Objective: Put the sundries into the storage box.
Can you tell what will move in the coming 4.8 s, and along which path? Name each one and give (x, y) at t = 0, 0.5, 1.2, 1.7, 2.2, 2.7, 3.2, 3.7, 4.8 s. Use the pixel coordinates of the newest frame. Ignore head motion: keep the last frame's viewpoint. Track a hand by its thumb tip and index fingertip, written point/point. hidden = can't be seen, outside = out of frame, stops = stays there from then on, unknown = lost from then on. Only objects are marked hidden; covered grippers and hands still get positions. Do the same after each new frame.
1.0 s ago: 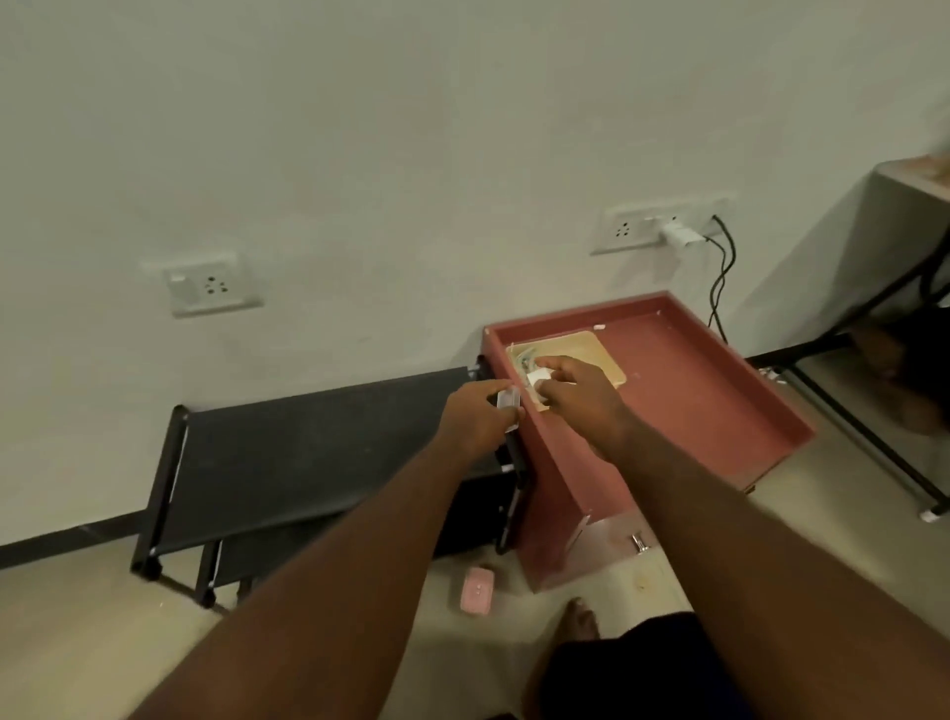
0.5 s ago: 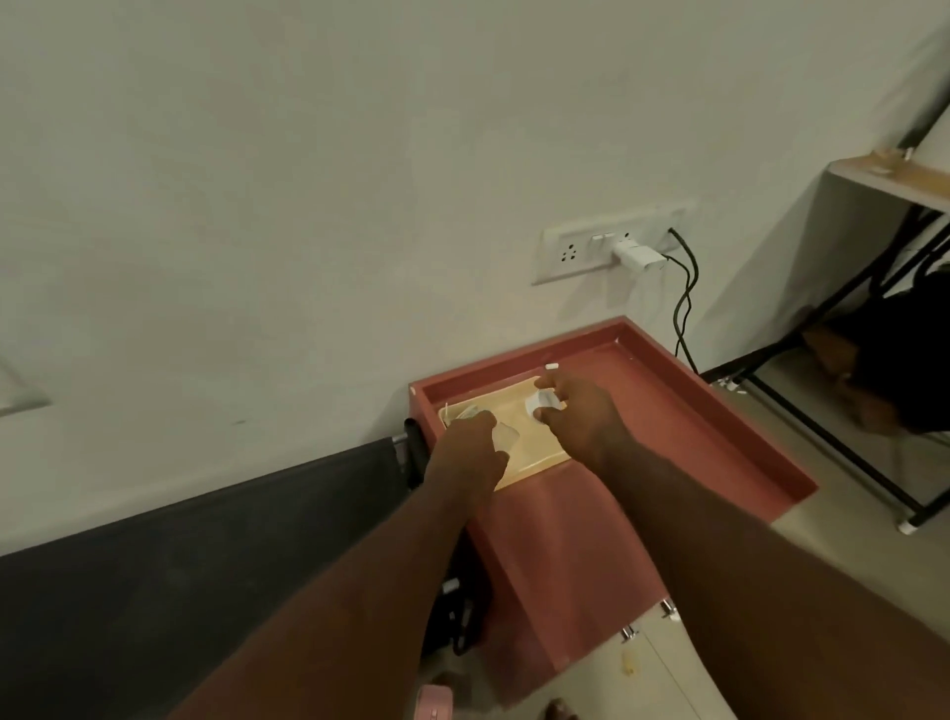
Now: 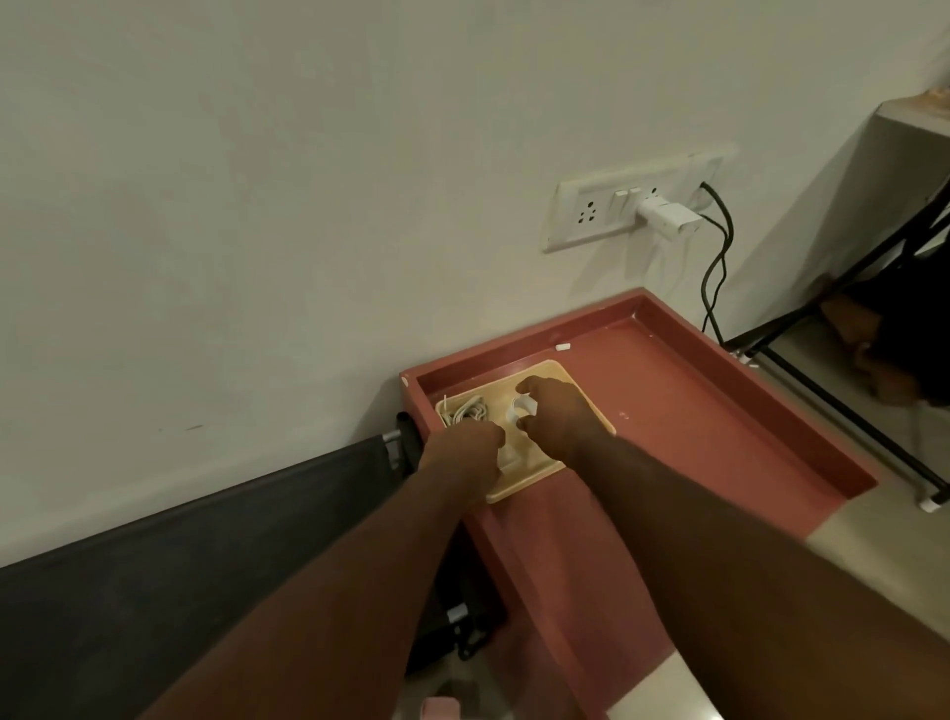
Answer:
small white round container: (522, 407) (514, 411) (496, 408) stops
pink rectangular case: (439, 711) (439, 711) (439, 711) (439, 711) (439, 711) (439, 711) (439, 711) outside (549, 458)
pink and black highlighter: hidden hidden hidden hidden outside outside outside outside (489, 524)
left hand: (495, 466)/(498, 436) (505, 464)/(498, 455) (477, 478)/(479, 474) outside outside outside outside outside (535, 553)/(480, 488)
right hand: (519, 421)/(519, 391) (509, 419)/(517, 395) (524, 434)/(510, 409) outside outside outside outside outside (544, 525)/(558, 440)

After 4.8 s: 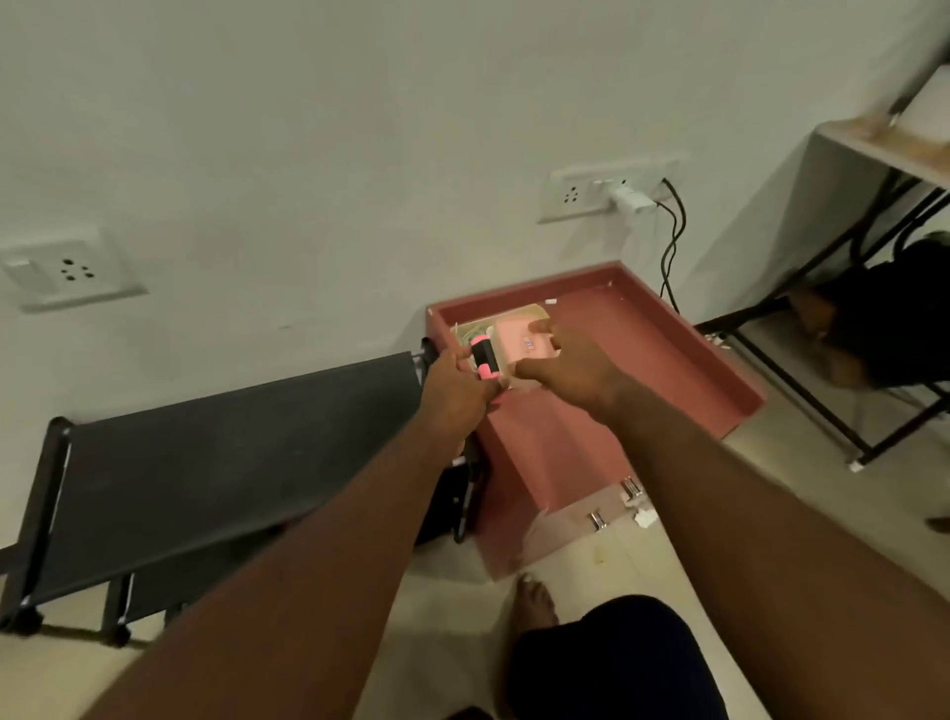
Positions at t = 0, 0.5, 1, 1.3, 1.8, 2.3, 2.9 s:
pink rectangular case: (524, 341) (522, 336) (516, 345) (511, 348) (522, 361) stops
pink and black highlighter: (484, 358) (480, 359) (477, 364) (479, 366) (498, 336) (536, 320) (535, 344)
left hand: (509, 381)/(480, 353) (501, 373)/(478, 340) (498, 372)/(473, 348) (499, 375)/(476, 350) (513, 348)/(494, 319) (517, 369)/(511, 348) (489, 374)/(494, 378)
right hand: (516, 370)/(530, 330) (522, 350)/(528, 334) (517, 367)/(523, 348) (514, 370)/(519, 352) (498, 338)/(510, 349) (539, 327)/(548, 333) (546, 346)/(551, 351)

